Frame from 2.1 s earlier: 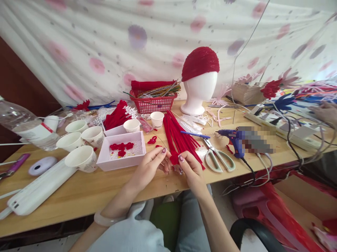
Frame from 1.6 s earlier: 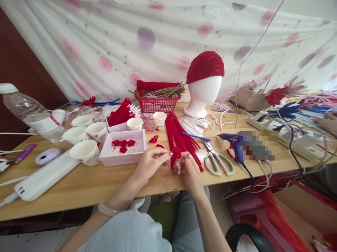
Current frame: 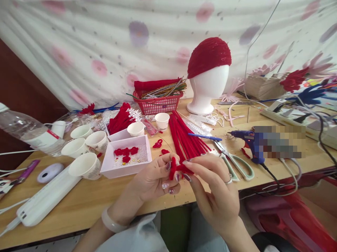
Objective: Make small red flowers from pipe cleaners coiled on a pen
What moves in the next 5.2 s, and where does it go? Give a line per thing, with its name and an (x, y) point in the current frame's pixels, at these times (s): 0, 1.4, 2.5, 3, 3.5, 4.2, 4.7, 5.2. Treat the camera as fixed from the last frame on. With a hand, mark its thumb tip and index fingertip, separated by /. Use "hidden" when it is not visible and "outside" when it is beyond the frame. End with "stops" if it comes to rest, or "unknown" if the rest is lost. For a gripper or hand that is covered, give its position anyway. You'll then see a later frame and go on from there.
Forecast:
small red pipe-cleaner flower: (176, 168) (189, 171) (179, 165) (183, 176) (198, 181) (225, 178) (214, 154) (188, 154)
scissors with pale green handles: (230, 158) (230, 158) (252, 177) (220, 197) (205, 202) (241, 199) (228, 164) (222, 160)
left hand: (174, 167)/(175, 165) (189, 169)/(188, 170) (177, 160)/(173, 158) (181, 174)/(178, 176) (183, 178)/(193, 183) (214, 171)/(231, 177) (216, 152)/(202, 152) (193, 153)/(186, 150)
right hand: (193, 172)/(182, 166) (212, 168)/(207, 165) (259, 190)/(255, 189) outside/(196, 184) (199, 249)/(192, 183) (231, 202)/(243, 201) (226, 165)/(235, 168) (222, 150)/(221, 162)

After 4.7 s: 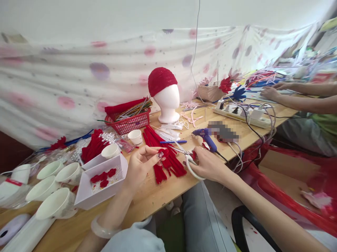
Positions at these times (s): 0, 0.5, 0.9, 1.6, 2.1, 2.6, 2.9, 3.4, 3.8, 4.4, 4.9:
small red pipe-cleaner flower: (163, 155) (151, 159) (145, 165) (142, 169) (149, 171) (151, 172) (151, 171) (153, 174) (153, 176) (126, 198) (126, 198)
left hand: (164, 153)/(158, 155) (148, 158)/(148, 158) (131, 166)/(136, 166) (129, 168)/(135, 170) (137, 170)/(142, 171) (140, 169)/(144, 172) (141, 168)/(143, 171) (142, 168)/(145, 172) (143, 167)/(148, 171) (96, 170)/(94, 165) (148, 146)/(148, 153)
right hand: (189, 160)/(195, 161) (175, 149)/(179, 159) (140, 163)/(146, 175) (135, 166)/(139, 181) (140, 165)/(143, 180) (143, 164)/(147, 181) (143, 164)/(148, 179) (148, 167)/(149, 181) (149, 169)/(153, 183) (152, 166)/(160, 184) (149, 168)/(157, 188)

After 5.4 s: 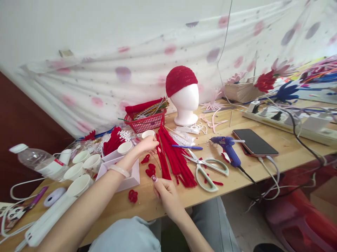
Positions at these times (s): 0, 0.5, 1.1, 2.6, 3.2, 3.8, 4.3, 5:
blue pens bound together: (187, 147) (187, 147) (188, 147) (205, 157) (201, 197) (163, 148) (183, 182) (190, 184)
long red pipe cleaner: (160, 146) (209, 154) (232, 152) (227, 163) (166, 181) (165, 180) (170, 190) (175, 174)
left hand: (165, 146)/(163, 145) (192, 157)/(186, 164) (180, 140)/(175, 144) (198, 177)/(188, 181) (158, 216)/(153, 234) (135, 168)/(141, 174) (161, 199)/(158, 192) (158, 195)/(160, 189)
right hand: (152, 176)/(159, 197) (197, 160)/(190, 154) (244, 157)/(233, 160) (224, 166)/(219, 170) (173, 157)/(178, 159) (168, 192)/(183, 200) (164, 192)/(157, 194) (184, 167)/(188, 176)

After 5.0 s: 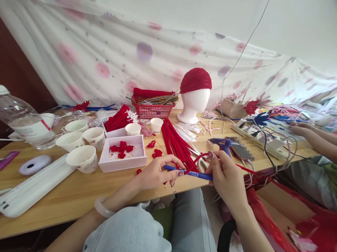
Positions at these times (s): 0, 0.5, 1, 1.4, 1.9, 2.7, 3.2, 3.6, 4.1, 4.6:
blue pens bound together: (191, 173) (191, 173) (195, 188) (200, 178) (196, 158) (211, 174) (199, 161) (193, 160) (205, 166) (188, 153)
long red pipe cleaner: (199, 158) (199, 160) (198, 164) (186, 165) (188, 146) (192, 164) (184, 159) (184, 160) (190, 165) (182, 155)
left hand: (184, 173)/(182, 169) (186, 174)/(180, 169) (187, 184)/(185, 181) (188, 172)/(185, 172) (183, 153)/(180, 160) (197, 168)/(191, 170) (189, 160)/(184, 164) (183, 160)/(185, 156) (190, 166)/(188, 164) (177, 157)/(180, 152)
right hand: (209, 153)/(207, 162) (209, 154)/(208, 166) (209, 150)/(206, 159) (188, 148)/(189, 161) (202, 155)/(193, 160) (202, 162)/(190, 160) (190, 162)/(193, 176) (197, 168)/(200, 180) (196, 155)/(194, 164) (192, 166)/(185, 165)

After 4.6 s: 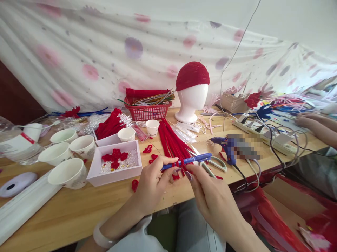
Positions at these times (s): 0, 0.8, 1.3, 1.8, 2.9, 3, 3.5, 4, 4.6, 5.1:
blue pens bound together: (186, 161) (192, 165) (198, 170) (190, 162) (184, 158) (186, 163) (194, 166) (193, 167) (199, 170) (194, 175)
long red pipe cleaner: (180, 163) (180, 168) (182, 168) (180, 166) (174, 161) (177, 164) (182, 166) (184, 168) (188, 169) (184, 174)
left hand: (174, 166)/(177, 160) (178, 167)/(185, 162) (178, 169)/(187, 159) (174, 164)/(181, 162) (172, 160)/(176, 157) (176, 164)/(177, 158) (181, 169)/(180, 172) (183, 172)/(187, 164) (186, 176)/(188, 163) (190, 180)/(190, 172)
right hand: (192, 176)/(184, 175) (195, 184)/(183, 170) (185, 157)/(187, 168) (195, 177)/(188, 164) (182, 164)/(187, 177) (191, 156)/(194, 176) (201, 161)/(185, 163) (194, 161)/(178, 158) (197, 166)/(198, 193) (190, 171)/(188, 197)

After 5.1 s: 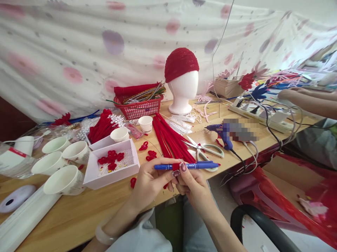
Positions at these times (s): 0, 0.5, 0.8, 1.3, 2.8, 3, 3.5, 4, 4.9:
blue pens bound together: (187, 166) (190, 165) (190, 166) (192, 167) (194, 170) (193, 172) (210, 131) (178, 135) (178, 135)
long red pipe cleaner: (177, 167) (181, 165) (181, 167) (182, 169) (174, 176) (174, 180) (163, 173) (159, 170) (177, 158)
left hand: (183, 171)/(183, 163) (182, 174)/(174, 158) (182, 172)/(173, 164) (183, 175)/(181, 165) (184, 177)/(183, 172) (187, 182)/(186, 178) (167, 160)/(169, 171) (158, 151)/(170, 170) (176, 158)/(176, 153)
right hand: (182, 163)/(184, 188) (193, 161)/(182, 166) (194, 163)/(184, 169) (194, 164)/(184, 168) (187, 162)/(179, 157) (185, 168)/(180, 163) (203, 126)/(207, 128) (160, 177)/(162, 156) (178, 160)/(179, 158)

